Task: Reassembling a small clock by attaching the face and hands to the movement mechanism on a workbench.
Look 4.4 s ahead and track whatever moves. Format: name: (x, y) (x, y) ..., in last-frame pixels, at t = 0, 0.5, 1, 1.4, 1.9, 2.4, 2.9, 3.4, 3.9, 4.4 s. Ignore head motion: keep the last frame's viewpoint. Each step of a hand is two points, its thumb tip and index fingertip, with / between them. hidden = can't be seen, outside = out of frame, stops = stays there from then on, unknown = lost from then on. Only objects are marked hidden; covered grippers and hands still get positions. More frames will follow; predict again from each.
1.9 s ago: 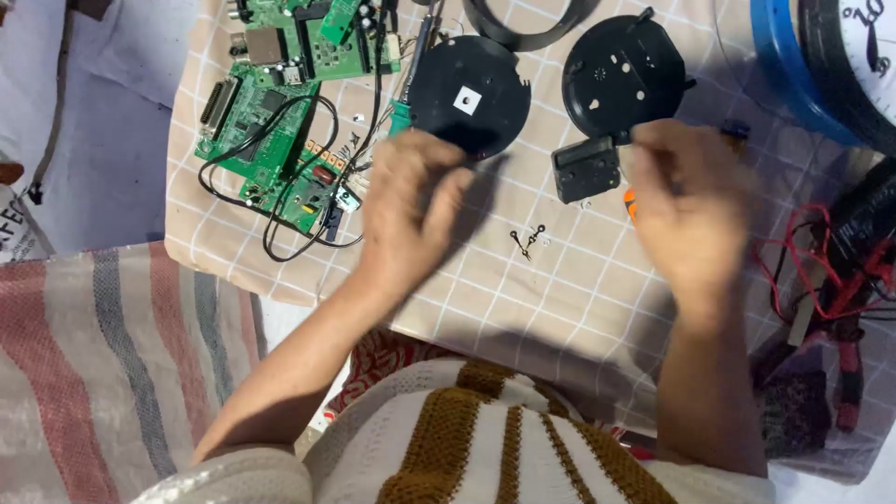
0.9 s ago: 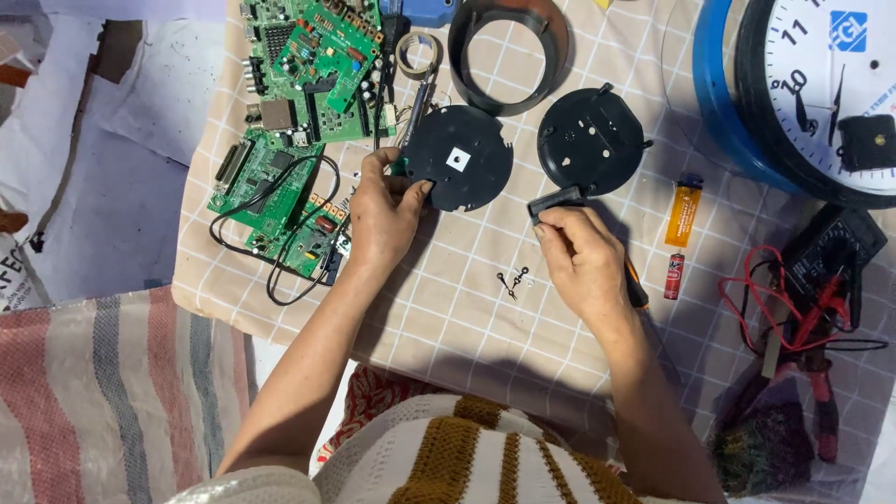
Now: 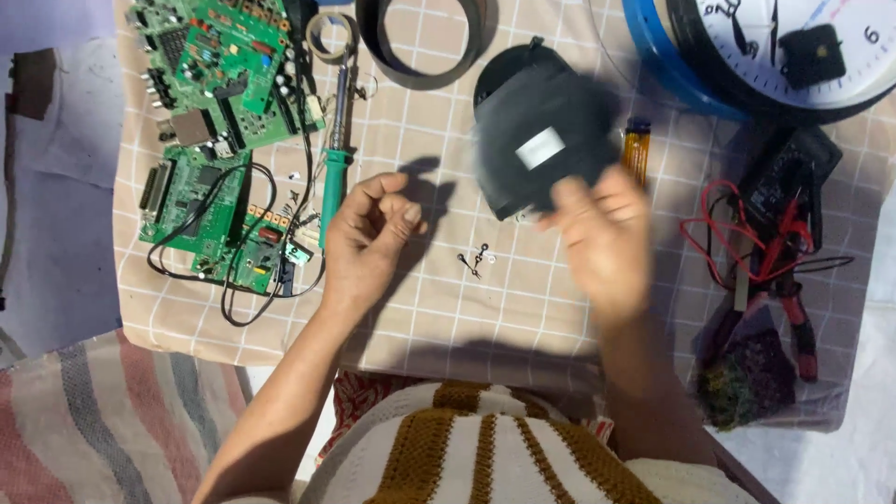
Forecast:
round clock face with black plastic back: (545, 143) (511, 158) (388, 163) (375, 163) (384, 165) (385, 170) (383, 169) (384, 159) (393, 156) (391, 173)
black square clock movement: hidden hidden (514, 186) (509, 185) (513, 187) (545, 210) (553, 250) (555, 250) (556, 250) (552, 258)
left hand: (418, 212)/(403, 179) (460, 249)/(416, 169) (348, 175)/(332, 149) (350, 183)/(319, 153) (370, 208)/(315, 170) (373, 228)/(328, 189) (362, 211)/(318, 177) (379, 167)/(324, 114) (421, 176)/(361, 86) (369, 173)/(351, 168)
right hand: (557, 175)/(570, 177) (536, 194)/(546, 186) (536, 211)/(549, 196) (482, 221)/(534, 152) (489, 220)/(540, 162) (600, 201)/(529, 204) (597, 242)/(540, 234) (589, 256)/(550, 222) (587, 255)/(549, 226) (581, 267)/(554, 224)

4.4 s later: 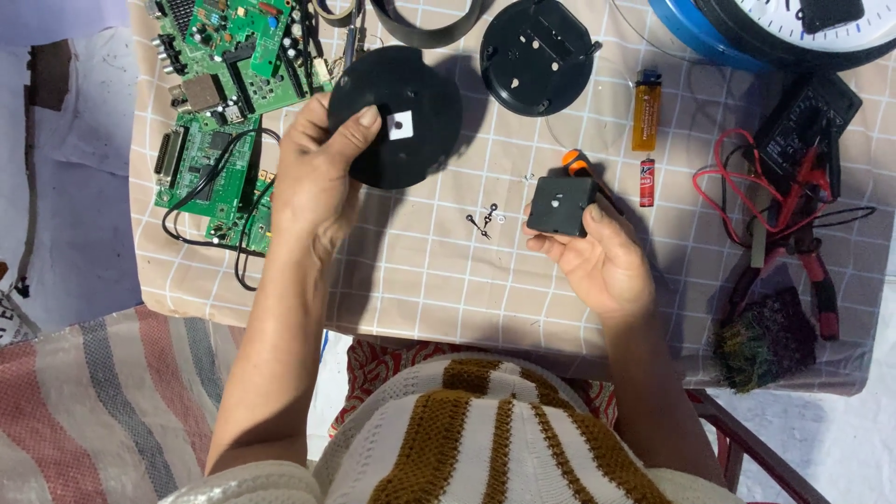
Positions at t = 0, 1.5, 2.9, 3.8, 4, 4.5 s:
round clock face with black plastic back: (396, 119) (529, 205) (535, 197) (534, 207) (534, 208) (531, 223)
black square clock movement: (560, 206) (555, 212) (559, 208) (552, 213) (567, 216) (543, 232)
left hand: (375, 117)/(356, 114) (515, 265)/(514, 221) (495, 230)/(511, 187) (483, 210)/(507, 181) (477, 197)/(500, 176) (494, 196)/(516, 180)
right hand: (589, 212)/(562, 175) (524, 254)/(586, 196) (526, 246)/(599, 187) (523, 247)/(580, 182) (547, 254)/(596, 186) (537, 265)/(549, 205)

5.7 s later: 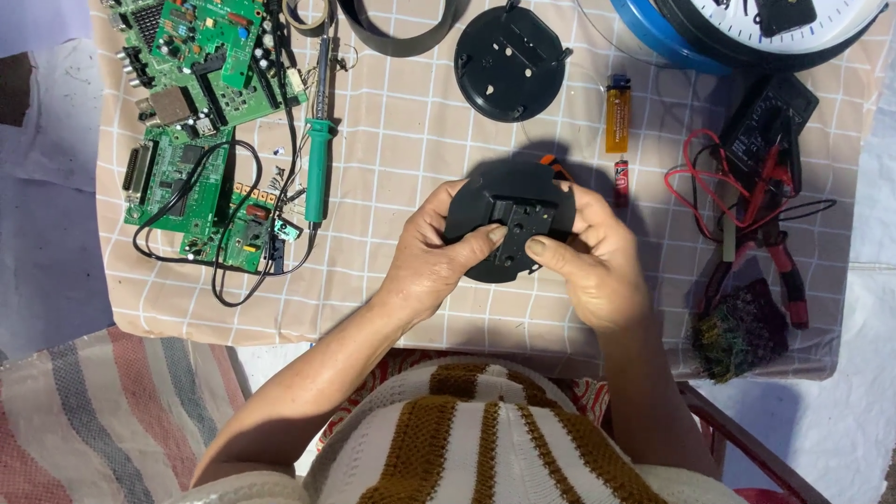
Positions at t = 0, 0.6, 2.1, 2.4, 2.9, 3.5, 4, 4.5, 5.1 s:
round clock face with black plastic back: (510, 220) (532, 228) (467, 267) (417, 200) (385, 174) (389, 180) (388, 181) (401, 194) (398, 193)
orange and black screwdriver: (557, 169) (557, 169) (557, 169) (591, 196) (619, 208) (640, 167) (645, 212) stops
red AA battery: (622, 183) (622, 183) (622, 183) (622, 183) (622, 183) (656, 159) (657, 167) stops
left hand: (497, 228)/(489, 195) (491, 229)/(476, 174) (459, 268)/(460, 259) (411, 200)/(402, 186) (376, 176)/(366, 174) (382, 183)/(371, 176) (383, 185)/(373, 178) (394, 199)/(386, 191) (395, 199)/(388, 192)
right hand: (528, 244)/(551, 180) (530, 262)/(568, 250) (478, 265)/(480, 243) (579, 206)/(593, 191) (608, 214)/(623, 195) (599, 181)/(611, 163) (535, 165)/(546, 143) (445, 202)/(476, 139) (422, 197)/(415, 171)

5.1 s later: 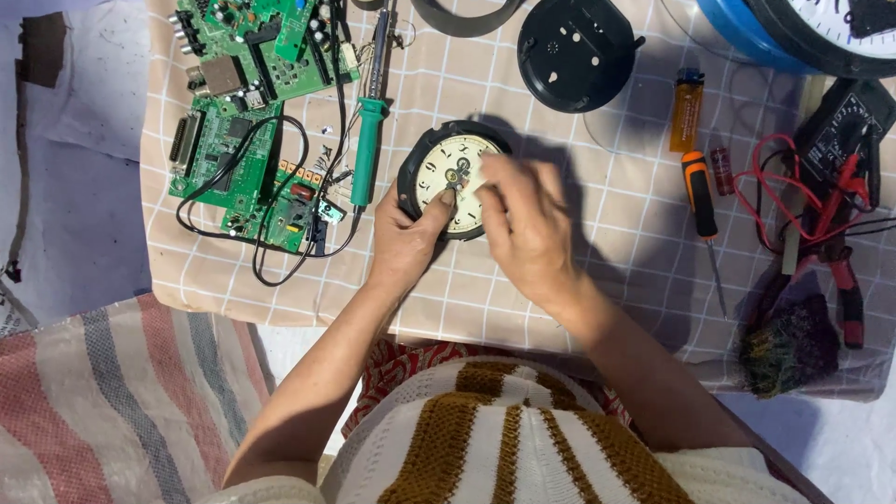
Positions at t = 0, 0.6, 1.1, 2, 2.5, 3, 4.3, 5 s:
round clock face with black plastic back: (455, 182) (455, 169) (454, 173) (449, 171) (449, 172) (467, 172) (513, 129) (507, 128)
small silver washer: (532, 215) (532, 215) (532, 215) (532, 215) (532, 215) hidden (568, 162) (522, 134)
left hand: (451, 188)/(444, 179) (441, 193)/(438, 191) (449, 178)/(441, 181) (443, 171)/(430, 174) (442, 177)/(430, 173) (460, 176)/(451, 171) (499, 136)/(493, 111) (495, 137)/(492, 101)
right hand: (482, 187)/(480, 160) (452, 187)/(450, 167) (584, 160)/(580, 147) (536, 218)/(532, 210) (542, 215)/(533, 206) (536, 221)/(530, 208) (582, 168)/(570, 148) (534, 140)/(528, 126)

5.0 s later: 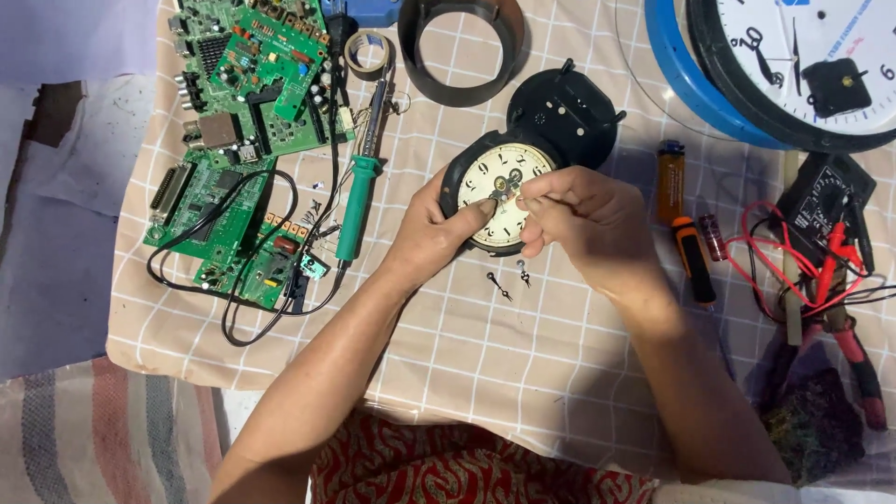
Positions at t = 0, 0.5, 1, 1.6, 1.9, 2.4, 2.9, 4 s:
left hand: (492, 202)/(489, 167) (496, 201)/(494, 176) (498, 196)/(494, 173) (498, 203)/(500, 175) (500, 211)/(500, 186) (506, 217)/(505, 184) (506, 211)/(502, 182) (492, 205)/(502, 189)

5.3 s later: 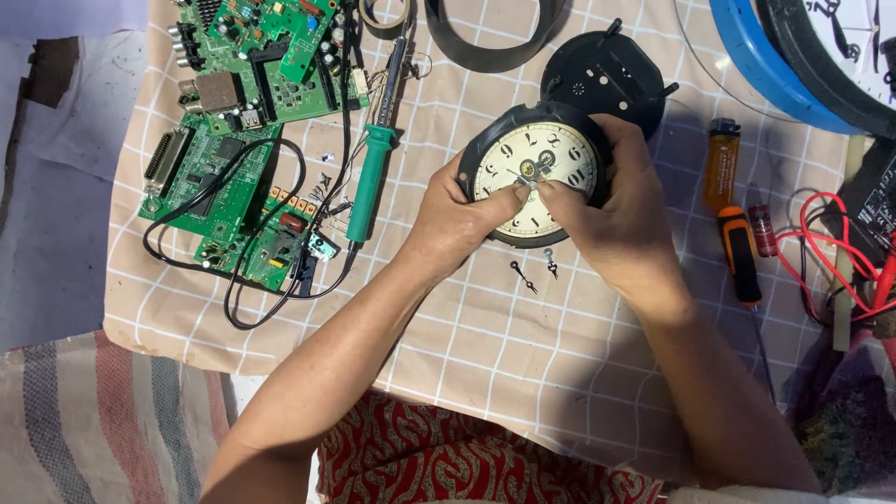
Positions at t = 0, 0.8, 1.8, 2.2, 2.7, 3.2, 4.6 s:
round clock face with black plastic back: (536, 178) (535, 183) (534, 182) (532, 183) (532, 185) (511, 162) (513, 160)
small silver washer: (533, 182) (533, 189) (531, 187) (529, 187) (531, 189) (511, 167) (513, 164)
left hand: (527, 190)/(524, 157) (521, 199)/(527, 157) (522, 194)/(523, 158) (519, 195)/(523, 163) (522, 196)/(523, 161) (505, 178)/(504, 146) (505, 173)/(505, 139)
right hand: (550, 183)/(581, 126) (548, 193)/(578, 139) (549, 185)/(576, 140) (546, 186)/(571, 138) (545, 186)/(565, 136) (617, 173)/(624, 163) (586, 270)/(567, 257)

